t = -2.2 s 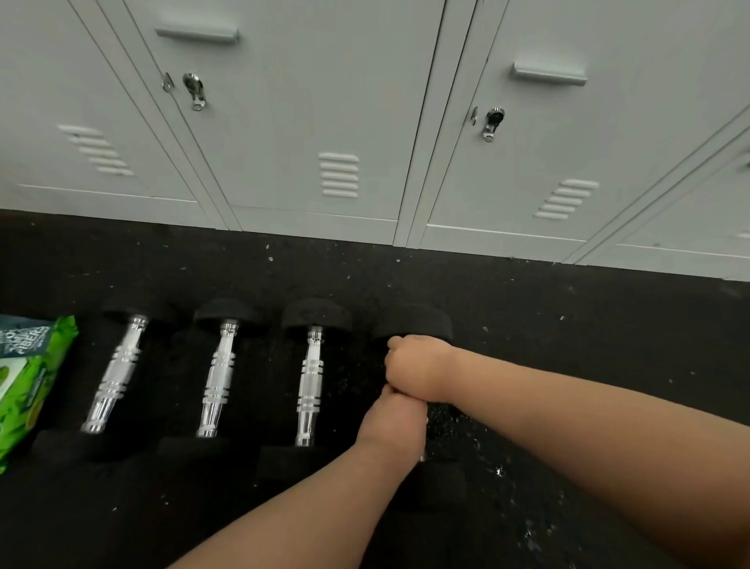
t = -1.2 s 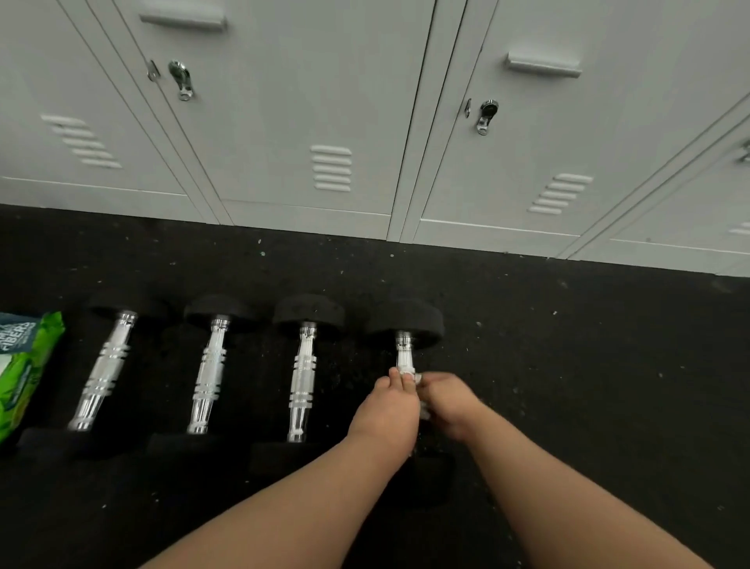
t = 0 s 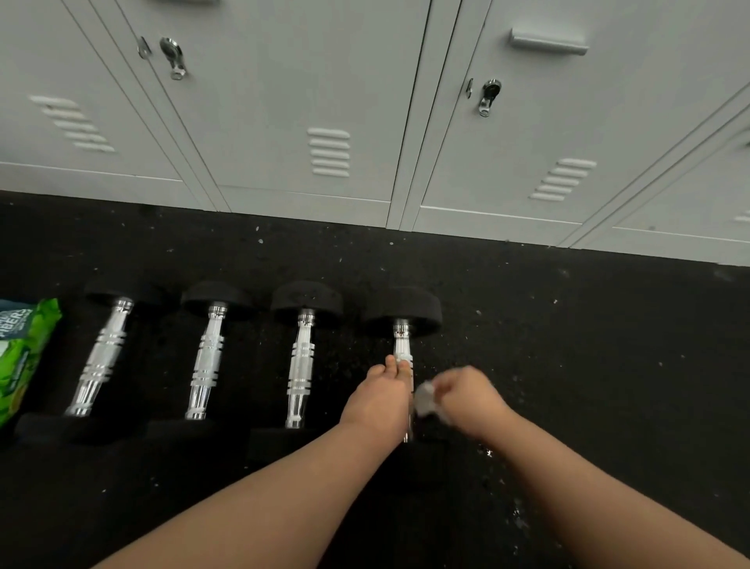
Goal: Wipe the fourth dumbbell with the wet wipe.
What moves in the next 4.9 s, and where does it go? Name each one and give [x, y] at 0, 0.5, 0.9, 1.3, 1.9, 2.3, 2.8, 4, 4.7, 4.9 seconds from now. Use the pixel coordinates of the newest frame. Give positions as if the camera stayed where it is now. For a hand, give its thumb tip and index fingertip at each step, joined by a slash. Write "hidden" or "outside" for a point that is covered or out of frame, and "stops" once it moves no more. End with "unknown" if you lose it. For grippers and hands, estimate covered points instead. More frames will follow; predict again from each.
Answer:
white wet wipe: [428, 400] [413, 398] [419, 376] [393, 350] [426, 431] [374, 352] [383, 388] hidden [414, 426] [404, 424]
left hand: [409, 386]/[405, 345] [413, 402]/[407, 349] [432, 382]/[426, 352] [392, 357]/[395, 350] [405, 425]/[418, 420] [374, 356]/[375, 354] [376, 384]/[373, 384] [387, 397]/[390, 405] [383, 422]/[402, 426] [370, 426]/[393, 428]
right hand: [436, 395]/[423, 401] [419, 405]/[409, 416] [421, 382]/[414, 378] [420, 373]/[396, 345] [419, 363]/[393, 339] [420, 361]/[388, 337] [426, 362]/[393, 337] [419, 362]/[387, 336] [410, 362]/[381, 339] [404, 362]/[376, 342]

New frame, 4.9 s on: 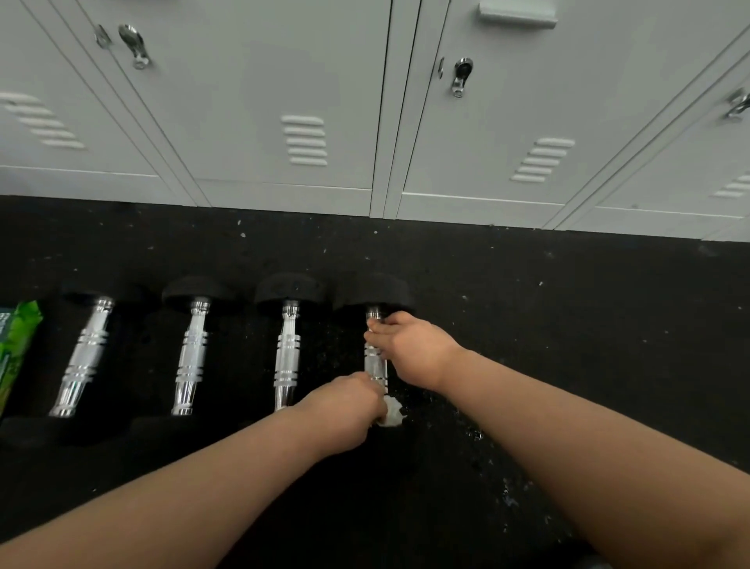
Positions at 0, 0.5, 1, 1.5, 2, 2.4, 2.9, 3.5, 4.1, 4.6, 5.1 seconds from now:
white wet wipe: [391, 411] [367, 367] [401, 328] [381, 324] [394, 345] [379, 342] [392, 329] [394, 327] [381, 332] [369, 325] [378, 338]
left hand: [357, 414]/[381, 414] [342, 348]/[360, 348] [384, 379]/[377, 353] [388, 374]/[384, 324] [382, 381]/[386, 330] [384, 382]/[383, 331] [387, 377]/[388, 328] [388, 381]/[386, 328] [384, 381]/[382, 336] [380, 381]/[380, 343] [386, 377]/[385, 331]
right hand: [389, 349]/[362, 330] [395, 355]/[368, 332] [408, 334]/[400, 319] [385, 341]/[376, 328] [392, 355]/[376, 348] [389, 352]/[371, 341] [398, 328]/[388, 326] [397, 332]/[386, 336] [401, 360]/[381, 343] [381, 348]/[366, 347] [389, 344]/[373, 338]

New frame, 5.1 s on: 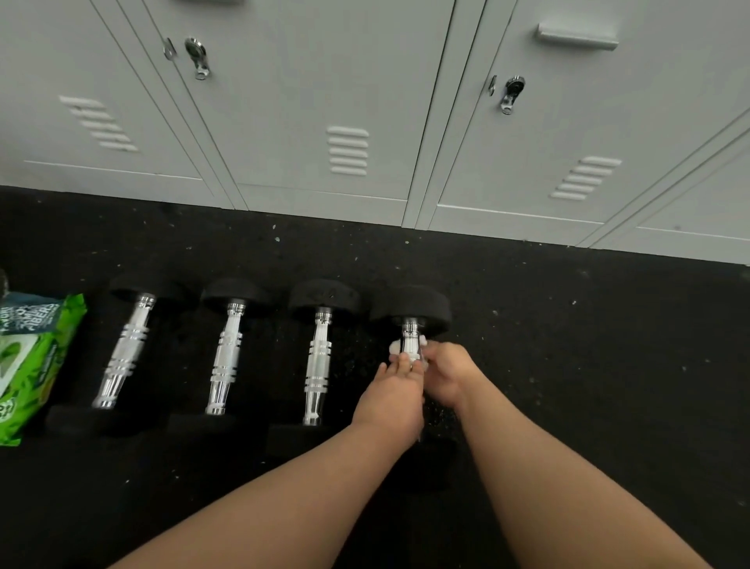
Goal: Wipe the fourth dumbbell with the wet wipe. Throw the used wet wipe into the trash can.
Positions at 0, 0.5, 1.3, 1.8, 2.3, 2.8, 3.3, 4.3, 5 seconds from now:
white wet wipe: [408, 348] [424, 369] [431, 418] [426, 414] [426, 402] [425, 390] [373, 339] [399, 401] [19, 152]
left hand: [416, 389]/[416, 343] [414, 390]/[417, 343] [413, 386]/[414, 342] [410, 389]/[418, 340] [414, 387]/[417, 342] [416, 393]/[414, 340] [379, 346]/[372, 353] [390, 399]/[402, 390] [2, 124]/[40, 132]
right hand: [419, 356]/[403, 349] [421, 366]/[408, 367] [434, 406]/[420, 414] [425, 409]/[417, 414] [420, 402]/[419, 416] [428, 395]/[408, 391] [423, 372]/[420, 344] [420, 370]/[410, 343] [9, 159]/[14, 148]

